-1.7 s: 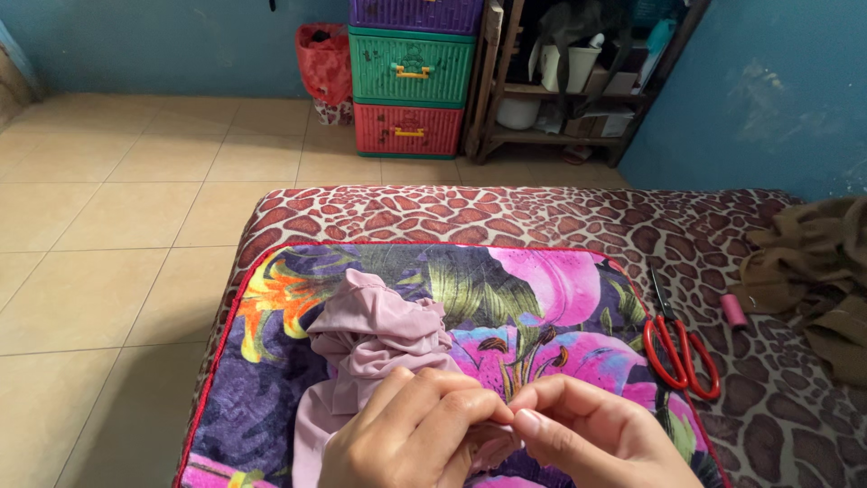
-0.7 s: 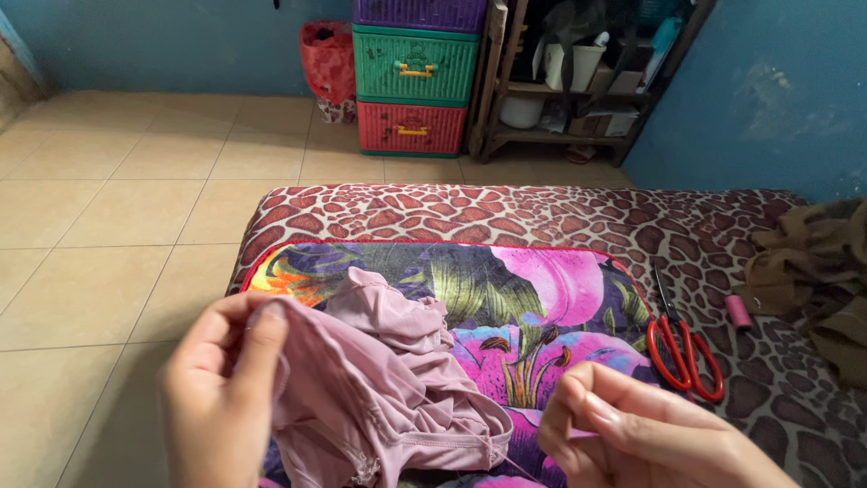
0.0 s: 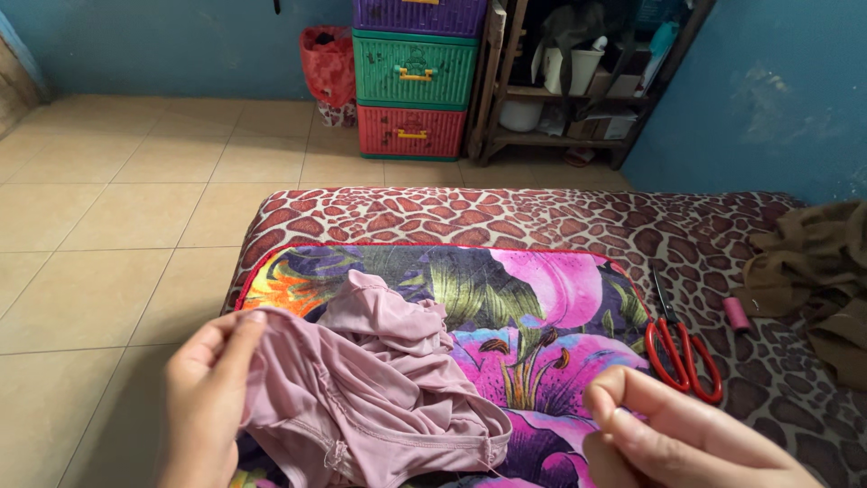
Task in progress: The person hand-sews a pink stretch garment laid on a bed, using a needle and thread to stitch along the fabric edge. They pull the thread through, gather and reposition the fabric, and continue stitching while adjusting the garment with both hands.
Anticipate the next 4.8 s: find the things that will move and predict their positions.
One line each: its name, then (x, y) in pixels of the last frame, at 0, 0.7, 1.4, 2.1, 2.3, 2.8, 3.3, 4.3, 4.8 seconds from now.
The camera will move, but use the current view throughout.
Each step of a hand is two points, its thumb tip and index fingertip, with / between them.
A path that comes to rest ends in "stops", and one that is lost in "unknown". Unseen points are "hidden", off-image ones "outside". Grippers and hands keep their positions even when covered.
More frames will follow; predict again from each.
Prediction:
pink stretch garment: (379, 386) (379, 355) (386, 361) (424, 388) (443, 392) (434, 381) (420, 378) (397, 384) (382, 372)
sewing needle with pink thread: (612, 411) hidden hidden hidden hidden hidden hidden hidden (577, 373)
left hand: (253, 323)/(262, 320) (459, 406)/(467, 401) (475, 413)/(491, 415) (378, 473)/(377, 444) (361, 434)/(364, 408) (326, 371)/(329, 350) (280, 327)/(289, 314) (371, 441)/(350, 421) (462, 483)/(473, 460)
right hand: (618, 424)/(602, 422) (526, 476)/(532, 472) (505, 470)/(515, 455) (636, 363)/(615, 356) (651, 351)/(622, 338) (644, 345)/(624, 342) (623, 381)/(621, 374) (611, 370)/(603, 365) (579, 388)/(572, 383)

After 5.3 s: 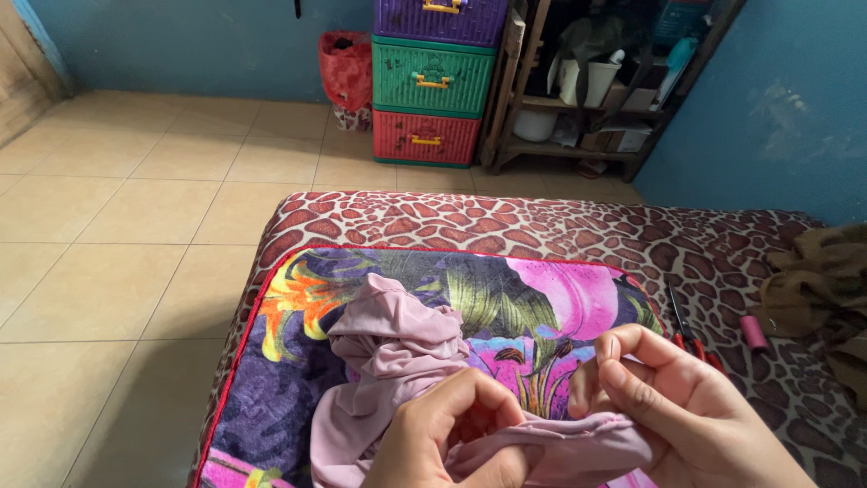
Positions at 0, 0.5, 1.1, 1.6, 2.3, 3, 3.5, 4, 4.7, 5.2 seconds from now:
pink stretch garment: (404, 373) (404, 368) (383, 363) (401, 373) stops
sewing needle with pink thread: (610, 350) (596, 368) (601, 368) (581, 373) (634, 365) hidden hidden (543, 472) (546, 474) hidden
left hand: (519, 453)/(511, 434) (491, 446)/(495, 425) (492, 427)/(496, 431) (511, 464)/(504, 472) (530, 465)/(521, 446) unknown
right hand: (615, 361)/(600, 360) (603, 380)/(597, 383) (607, 373)/(587, 386) (590, 389)/(572, 397) (632, 381)/(619, 371) (580, 478)/(589, 462) (571, 460)/(577, 444) outside/(583, 464) (596, 487)/(585, 461) outside

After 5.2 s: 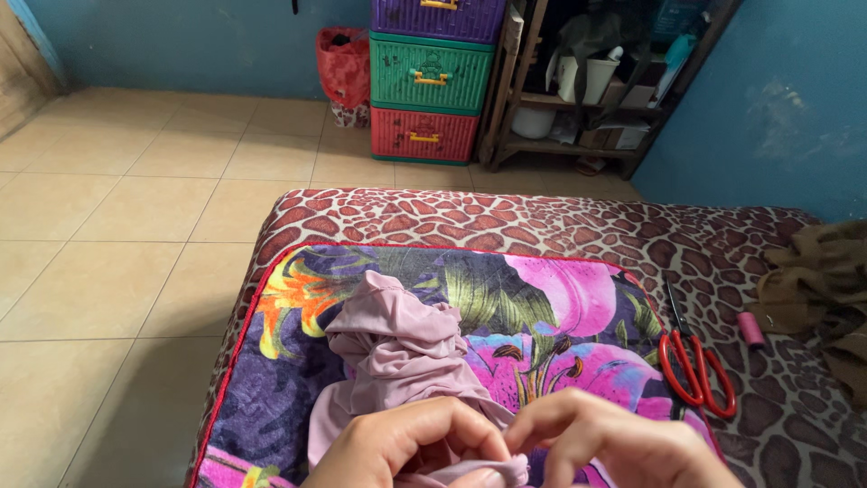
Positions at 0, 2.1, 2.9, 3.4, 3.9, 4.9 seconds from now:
pink stretch garment: (401, 374) (413, 381) (395, 357) (403, 367) (403, 369) (455, 321)
sewing needle with pink thread: hidden hidden (530, 470) hidden hidden (481, 196)
left hand: (491, 472)/(497, 460) (494, 480)/outside (508, 457)/(500, 440) (506, 474)/(502, 464) (502, 455)/(497, 450) (459, 238)/(471, 244)
right hand: outside (654, 449)/(698, 441) (552, 468)/(550, 467) (539, 454)/(535, 455) (533, 439)/(521, 427) (499, 200)/(485, 200)

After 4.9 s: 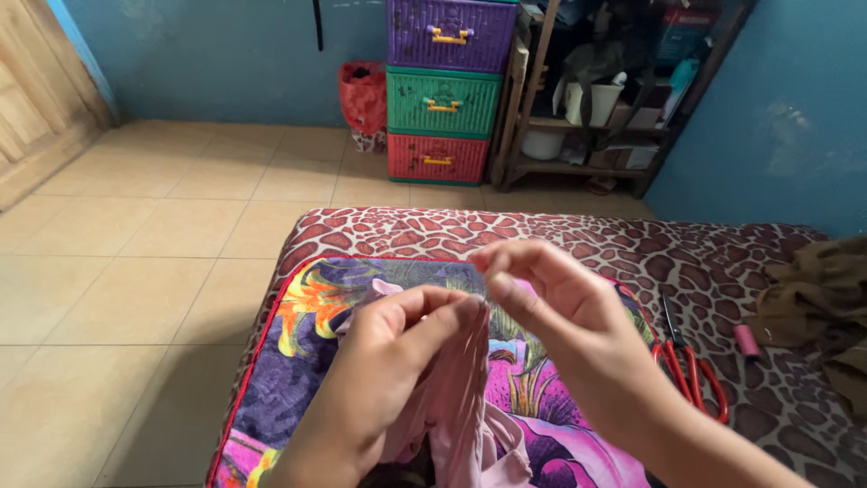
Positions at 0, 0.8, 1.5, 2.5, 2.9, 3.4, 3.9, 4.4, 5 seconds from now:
pink stretch garment: (454, 407) (429, 331) (398, 344) (419, 256) (419, 249) (424, 231) (444, 251) (451, 255) (459, 250)
sewing needle with pink thread: (482, 278) (541, 224) (608, 211) (539, 290) (534, 284) (533, 292) hidden hidden hidden
left hand: (460, 314)/(475, 317) (437, 219)/(447, 228) (364, 226)/(373, 240) (515, 270)/(519, 272) (520, 269)/(520, 267) (526, 253)/(520, 248) (559, 287)/(553, 267) (540, 280)/(544, 270) (554, 274)/(552, 269)
right hand: (501, 286)/(488, 280) (553, 225)/(554, 232) (618, 205)/(624, 209) (561, 286)/(560, 277) (557, 287)/(559, 274) (550, 297)/(551, 278) (577, 321)/(590, 279) (550, 293)/(541, 281) (597, 248)/(585, 251)

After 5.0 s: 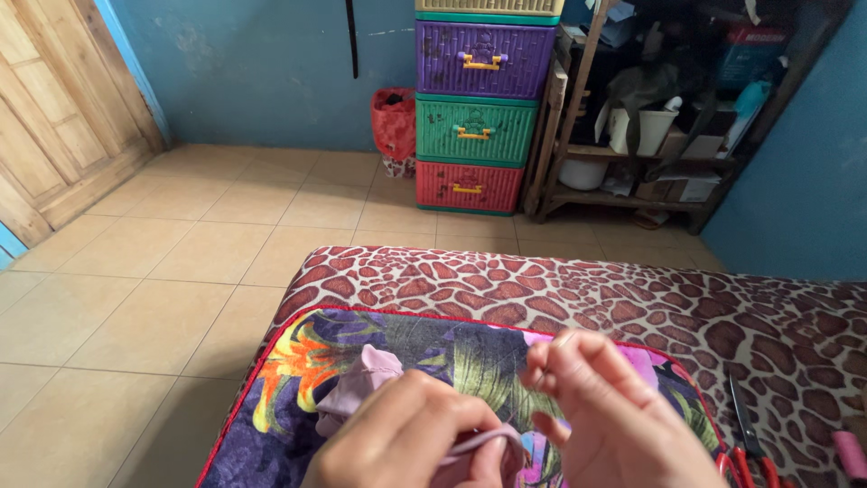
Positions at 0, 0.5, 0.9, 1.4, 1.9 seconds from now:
pink stretch garment: (360, 390) (406, 427) (355, 415) (365, 425) (413, 422)
sewing needle with pink thread: hidden (567, 403) (726, 342) (752, 309) hidden
left hand: (488, 425)/(480, 424) (371, 350)/(371, 341) (272, 315)/(289, 307) (305, 338)/(315, 334) (424, 425)/(428, 434)
right hand: (582, 359)/(569, 360) (599, 377)/(581, 390) (765, 324)/(747, 325) (753, 314)/(758, 312) (514, 456)/(522, 444)

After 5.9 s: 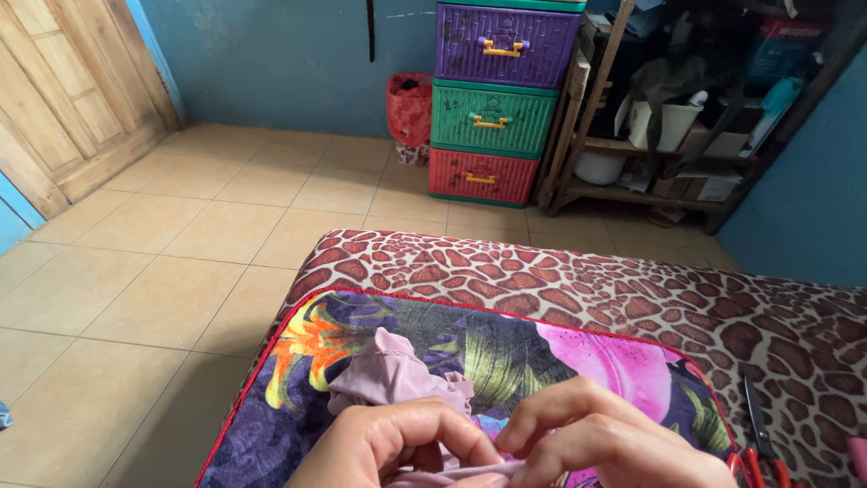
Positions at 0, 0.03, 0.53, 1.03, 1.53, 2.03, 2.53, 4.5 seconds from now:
pink stretch garment: (400, 386) (400, 386) (410, 426) (376, 412) (419, 427) (423, 422) (424, 430) hidden
sewing needle with pink thread: hidden hidden hidden (716, 405) (590, 416) (508, 424) (509, 425) hidden
left hand: (489, 478)/(485, 472) (488, 478)/(483, 471) (378, 348)/(397, 354) (282, 316)/(306, 313) (399, 368)/(418, 359) (476, 434)/(480, 418) (476, 432)/(473, 409) unknown
right hand: outside/(540, 482) outside/(540, 484) (619, 386)/(605, 382) (699, 432)/(685, 433) (550, 435)/(561, 413) (532, 450)/(527, 421) (533, 451)/(527, 416) outside/(510, 436)

